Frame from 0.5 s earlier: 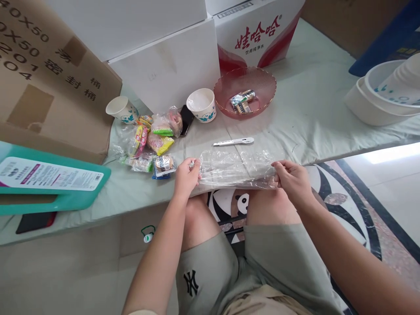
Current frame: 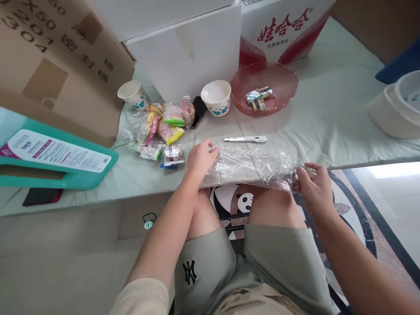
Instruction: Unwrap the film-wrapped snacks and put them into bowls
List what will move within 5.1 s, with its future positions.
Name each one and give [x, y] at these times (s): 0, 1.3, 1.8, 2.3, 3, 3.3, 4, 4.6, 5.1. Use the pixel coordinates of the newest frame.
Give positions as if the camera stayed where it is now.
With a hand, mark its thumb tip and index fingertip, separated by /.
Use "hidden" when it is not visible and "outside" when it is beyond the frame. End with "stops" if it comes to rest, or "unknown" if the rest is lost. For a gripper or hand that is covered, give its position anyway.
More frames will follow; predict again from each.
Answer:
clear plastic film sheet: [253, 165] [255, 181] [241, 207] [245, 207] [237, 189] [236, 189] [239, 200] [239, 200] [232, 203]
left hand: [214, 148]/[212, 147] [232, 173]/[243, 158] [218, 169]/[226, 160] [222, 177]/[228, 172] [224, 186]/[225, 184] unknown
right hand: [296, 166]/[304, 166] [267, 207]/[263, 180] [255, 187]/[263, 156] [253, 174]/[255, 168] [272, 170]/[265, 167] [246, 191]/[245, 192] [245, 192]/[245, 200] [254, 191]/[253, 196] [246, 202]/[245, 194]

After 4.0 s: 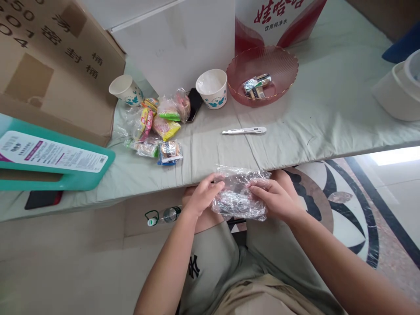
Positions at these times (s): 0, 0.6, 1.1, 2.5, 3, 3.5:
clear plastic film sheet: [240, 193] [240, 194] [233, 197] [221, 100] hidden hidden
left hand: [225, 182]/[225, 180] [214, 182]/[218, 187] [227, 195]/[229, 173] [207, 145]/[207, 140] [193, 142]/[195, 142] [179, 145]/[181, 147]
right hand: [246, 185]/[246, 193] [255, 184]/[254, 189] [248, 195]/[246, 188] [222, 107]/[226, 105] [196, 95]/[205, 96] [130, 101]/[130, 101]

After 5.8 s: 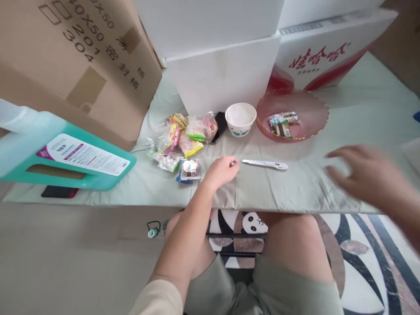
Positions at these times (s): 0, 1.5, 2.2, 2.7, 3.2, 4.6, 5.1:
pink snack packet: [209, 127] [211, 123] [195, 127] [221, 154] [232, 150] [223, 146] [227, 144]
clear plastic film wrap: hidden [211, 120] [196, 124] [233, 153] [232, 148] [223, 144] [228, 142]
white utility knife: [266, 164] [266, 164] [266, 164] [266, 164] [266, 164] [260, 163] [239, 152]
left hand: [237, 168]/[239, 171] [206, 133]/[206, 133] [187, 130]/[179, 136] [207, 140]/[204, 140] [238, 159]/[228, 135] [217, 144]/[222, 141] [229, 149]/[220, 133]
right hand: [321, 158]/[318, 159] [236, 157]/[233, 149] [236, 153]/[233, 143] [222, 168]/[223, 145] [227, 159]/[228, 141] [262, 166]/[261, 166] [238, 151]/[235, 161]

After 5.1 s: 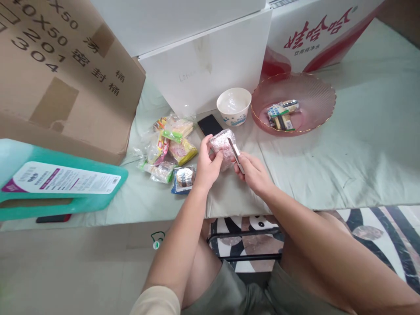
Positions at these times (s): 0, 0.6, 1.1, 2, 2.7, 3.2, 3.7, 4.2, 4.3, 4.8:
pink snack packet: [223, 146] [221, 144] [207, 139] [220, 155] [250, 163] [250, 162] [250, 169] stops
clear plastic film wrap: [223, 144] [221, 142] [205, 137] [220, 153] [240, 162] [243, 164] [245, 166] [244, 182] stops
white utility knife: [236, 157] [233, 155] [233, 161] [288, 154] stops
left hand: [225, 152]/[213, 135] [220, 147]/[208, 134] [204, 140]/[187, 126] [219, 146]/[209, 140] [208, 159]/[210, 155] [222, 158]/[222, 160] [217, 169]/[213, 171] [227, 173]/[228, 169] [227, 177]/[232, 162] [218, 152]/[220, 154]
right hand: [235, 155]/[234, 165] [235, 161]/[233, 171] [235, 167]/[233, 175] [242, 163]/[239, 147] [288, 156]/[282, 162] [271, 161]/[268, 158] [290, 179]/[283, 182] [272, 183]/[276, 194] [277, 176]/[273, 180] [248, 191]/[240, 190]

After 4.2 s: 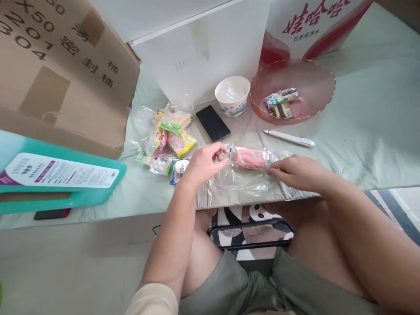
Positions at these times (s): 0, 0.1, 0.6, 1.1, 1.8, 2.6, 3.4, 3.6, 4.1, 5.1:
pink snack packet: [250, 157] [250, 157] [249, 157] [246, 156] [255, 151] [356, 71] [282, 101] stops
clear plastic film wrap: [244, 171] [243, 172] [241, 170] [235, 168] [239, 169] [249, 155] [241, 165] [244, 165] [243, 169] [246, 163]
left hand: [226, 162]/[228, 158] [227, 166]/[232, 151] [217, 140]/[219, 143] [234, 151]/[228, 158] [220, 139]/[218, 145] [216, 143]/[214, 148] [217, 156]/[218, 162] [216, 155]/[217, 160] [226, 142]/[228, 149] [196, 129]/[201, 132]
right hand: [272, 170]/[275, 181] [277, 164]/[272, 169] [248, 177]/[240, 178] [244, 163]/[239, 147] [248, 160]/[255, 151] [318, 86]/[339, 63] [267, 152]/[263, 137] [271, 152]/[268, 134] [272, 160]/[258, 147] [288, 165]/[276, 140]

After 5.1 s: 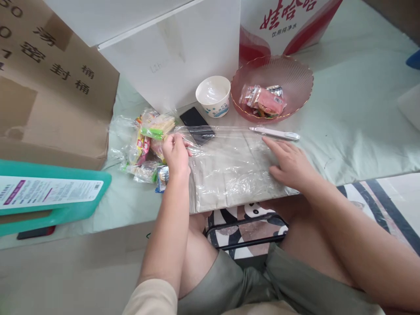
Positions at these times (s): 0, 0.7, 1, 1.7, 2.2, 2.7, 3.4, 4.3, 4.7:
clear plastic film wrap: [231, 166] [234, 169] [245, 166] [249, 168] [244, 167] [240, 163] [248, 188] [243, 201] [243, 196]
left hand: [178, 135]/[183, 138] [192, 137]/[186, 131] [232, 181]/[230, 174] [231, 192]/[232, 197] [218, 189]/[224, 189] [205, 178]/[209, 180] [202, 167]/[201, 173] [206, 196]/[206, 200] [207, 183]/[207, 186]
right hand: [273, 165]/[260, 140] [265, 171]/[255, 162] [249, 196]/[238, 180] [251, 210]/[232, 185] [263, 191]/[254, 178] [273, 175]/[273, 171] [282, 154]/[293, 158] [276, 181]/[277, 184] [277, 176]/[278, 179]

